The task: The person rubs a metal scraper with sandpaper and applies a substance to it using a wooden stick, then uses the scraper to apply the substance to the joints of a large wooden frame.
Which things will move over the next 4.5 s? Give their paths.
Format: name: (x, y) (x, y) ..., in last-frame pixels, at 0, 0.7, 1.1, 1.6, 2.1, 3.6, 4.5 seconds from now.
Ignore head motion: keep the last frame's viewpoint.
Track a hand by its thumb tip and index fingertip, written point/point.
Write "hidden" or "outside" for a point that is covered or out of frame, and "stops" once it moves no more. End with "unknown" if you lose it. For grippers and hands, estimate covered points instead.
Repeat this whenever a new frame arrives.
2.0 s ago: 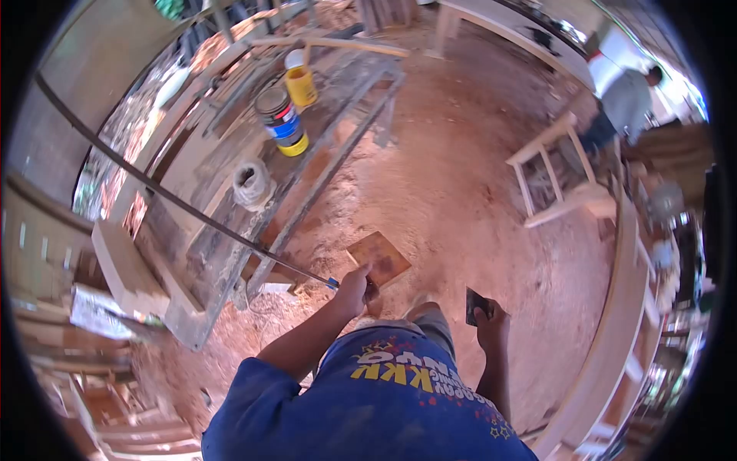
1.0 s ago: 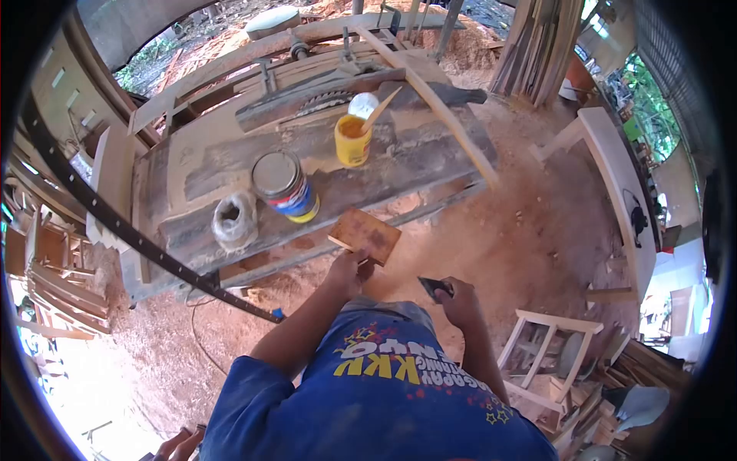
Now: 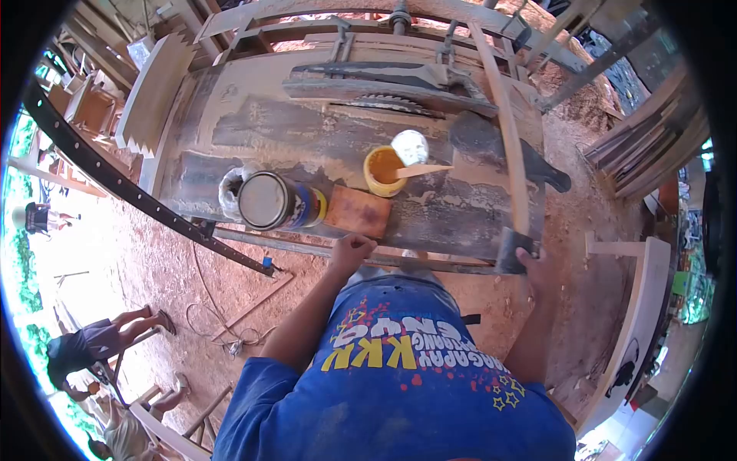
dark metal scraper: (515, 251) (449, 240) (456, 242) hidden hidden (456, 239) (456, 239)
blue-labelled tin can: (276, 202) (276, 202) (277, 188) (302, 149) (307, 153) (295, 154) (295, 154)
small grey metal can lid: (263, 199) (263, 199) (262, 178) (295, 139) (299, 145) (264, 172) (263, 173)
flat wooden mixing stick: (421, 171) (421, 171) (421, 171) (421, 171) (424, 152) (457, 169) (451, 167)
long curved wooden strip: (508, 127) (491, 116) stops
left hand: (374, 242)/(368, 246) (237, 207)/(214, 188) (277, 199)/(247, 150) (306, 155)/(289, 119) (309, 162)/(294, 125) (241, 159)/(257, 159) (304, 223)/(276, 187)
right hand: (521, 252)/(525, 250) (453, 241)/(463, 230) (460, 241)/(473, 226) (423, 195)/(442, 169) (420, 156)/(421, 149) (518, 168)/(510, 166) (516, 163)/(508, 163)

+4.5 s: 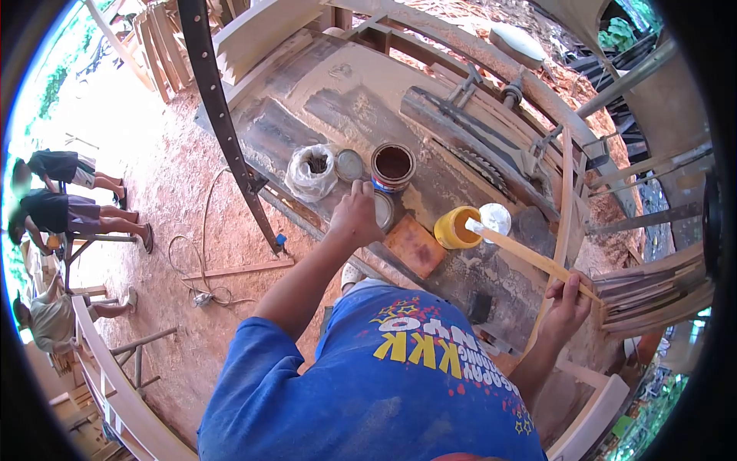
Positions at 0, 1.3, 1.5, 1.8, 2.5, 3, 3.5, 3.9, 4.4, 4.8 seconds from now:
dark metal scraper: (480, 308) (480, 308) (480, 308) (480, 308) (479, 308) (472, 297) (398, 310) (426, 318) (467, 322) (475, 326)
pink-stained metal can lid: (379, 210) (326, 203) stops
flat wooden mixing stick: (532, 257) (531, 270) (525, 271) (508, 267) (453, 230) (350, 263) (345, 262) (373, 266) (402, 265) (405, 274)
left hand: (378, 236)/(368, 190) (317, 202)/(297, 193) (397, 232)/(398, 224) (511, 253)/(516, 255) (449, 242)/(463, 245) (331, 253)/(372, 261) (345, 269)/(382, 261) (362, 264)/(383, 273) (402, 268)/(399, 273) (412, 280)/(406, 278)
right hand: (577, 277)/(570, 274) (566, 298)/(560, 294) (558, 306)/(554, 299) (544, 319)/(540, 311) (474, 328)/(489, 295) (478, 308)/(485, 286) (415, 309)/(410, 272) (445, 315)/(436, 280) (491, 317)/(479, 281) (497, 321)/(485, 286)

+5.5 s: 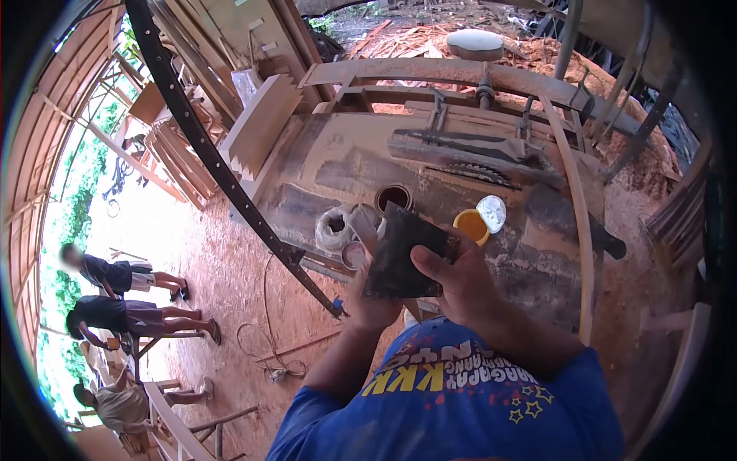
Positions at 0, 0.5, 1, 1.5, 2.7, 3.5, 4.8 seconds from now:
dark metal scraper: (405, 254) (417, 251) (449, 205) (432, 238) (422, 249) (452, 216) (455, 213)
flat wooden mixing stick: (374, 248) (384, 242) (417, 263) (391, 241) (385, 204) hidden (394, 251)
left hand: (402, 274)/(396, 235) (428, 271)/(424, 237) (400, 272)/(445, 274) (365, 227)/(406, 242) (366, 214)/(395, 201) (399, 247)/(415, 230) (358, 245)/(400, 221)
right hand: (420, 252)/(411, 231) (431, 238)/(424, 227) (459, 195)/(456, 175) (450, 217)/(448, 209) (441, 221)/(434, 217) (473, 179)/(466, 180) (470, 183)/(463, 187)

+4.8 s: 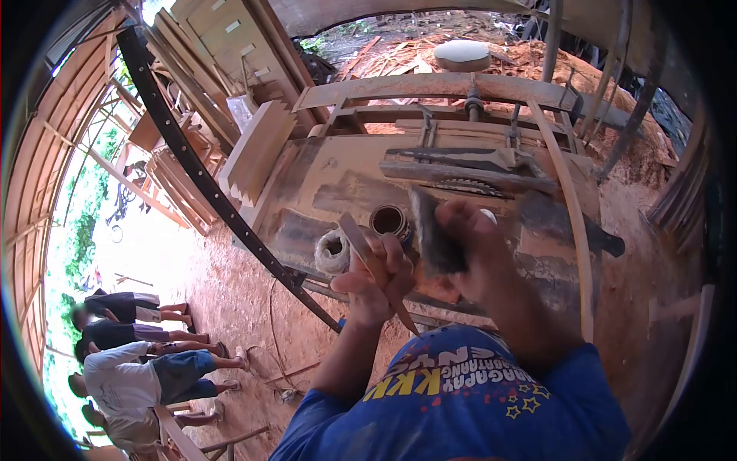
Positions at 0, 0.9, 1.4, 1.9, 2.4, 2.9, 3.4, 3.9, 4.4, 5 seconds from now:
dark metal scraper: (435, 233) (447, 222) (531, 249) (619, 320) (595, 347) (590, 342) (595, 360) (599, 376) (591, 323) (419, 296)
flat wooden mixing stick: (378, 273) (415, 257) (404, 253) (512, 290) (573, 317) (573, 317) (573, 318) (568, 318) (544, 310) (370, 307)
long curved wooden strip: (576, 212) (576, 212) (576, 212) (576, 212) (576, 212) (603, 248) (587, 248) (573, 210) stops
left hand: (342, 270)/(383, 244) (410, 263)/(419, 258) (436, 262)/(423, 250) (520, 312)/(512, 302) (584, 328)/(576, 318) (582, 328)/(578, 327) (582, 328)/(582, 326) (580, 327)/(573, 328) (557, 333)/(554, 323) (390, 315)/(388, 315)
right hand: (445, 204)/(442, 207) (460, 195)/(461, 187) (542, 251)/(551, 254) (619, 322)/(622, 324) (595, 360)/(599, 351) (592, 361)/(592, 341) (590, 366)/(585, 356) (600, 388)/(601, 375) (593, 334)/(595, 323) (427, 296)/(431, 288)

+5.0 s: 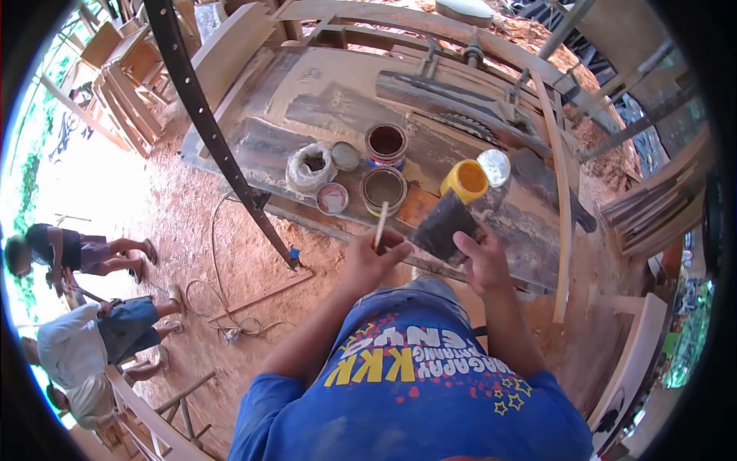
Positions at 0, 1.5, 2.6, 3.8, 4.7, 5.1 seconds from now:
dark metal scraper: (446, 228) (477, 220) (477, 212) (387, 234) (289, 286) (308, 313)
pink-stained metal can lid: (333, 198) (365, 188) (391, 189) (382, 190) stops
flat wooden mixing stick: (379, 236) (354, 182) (367, 196) (350, 234) (269, 288) (290, 315)
white foil tub lid: (494, 167) (494, 167) (494, 167) (471, 175) (479, 172) (479, 172)
left hand: (405, 247)/(399, 247) (380, 205)/(362, 166) (403, 208)/(380, 161) (379, 242)/(375, 239) (286, 293)/(259, 281) (308, 323)/(279, 310)
right hand: (460, 229)/(457, 221) (484, 214)/(495, 215) (484, 208)/(485, 191) (471, 203)/(467, 177) (394, 226)/(398, 171) (372, 209)/(373, 161)

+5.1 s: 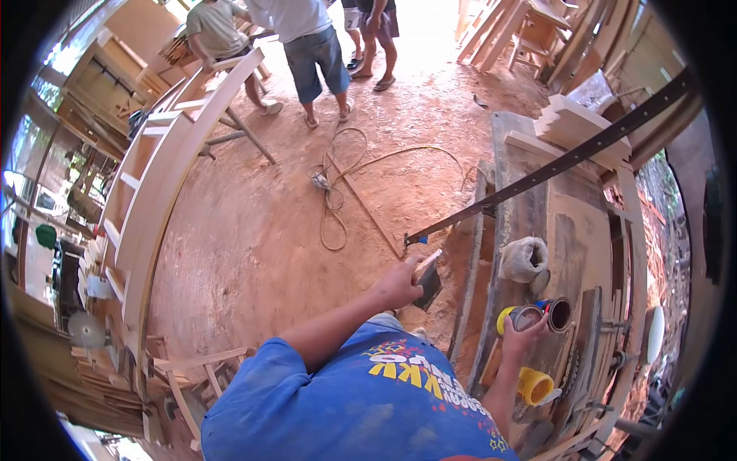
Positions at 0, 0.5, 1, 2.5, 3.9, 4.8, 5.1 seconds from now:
dark metal scraper: (427, 287) (330, 244) (233, 191) (138, 135) (184, 97) (155, 126) (160, 133)
yellow-labelled tin can: (519, 322) (485, 300) (328, 191) (203, 84) (213, 88) stops
pink-stained metal can lid: (527, 320) (488, 294) (322, 180) (196, 78) (205, 86) stops
flat wooden mixing stick: (421, 270) (320, 231) (224, 187) (129, 140) (136, 148) (124, 174) (122, 178)
left hand: (419, 289)/(421, 258) (322, 248)/(320, 226) (229, 196)/(226, 184) (133, 134)/(130, 142) (138, 144)/(140, 149) (132, 170)/(125, 180) (131, 173)/(125, 182)
right hand: (511, 320)/(550, 312) (468, 298)/(504, 277) (308, 193)/(322, 160) (191, 84)/(190, 72) (181, 92)/(183, 96) (152, 119)/(157, 120) (158, 125)/(164, 127)

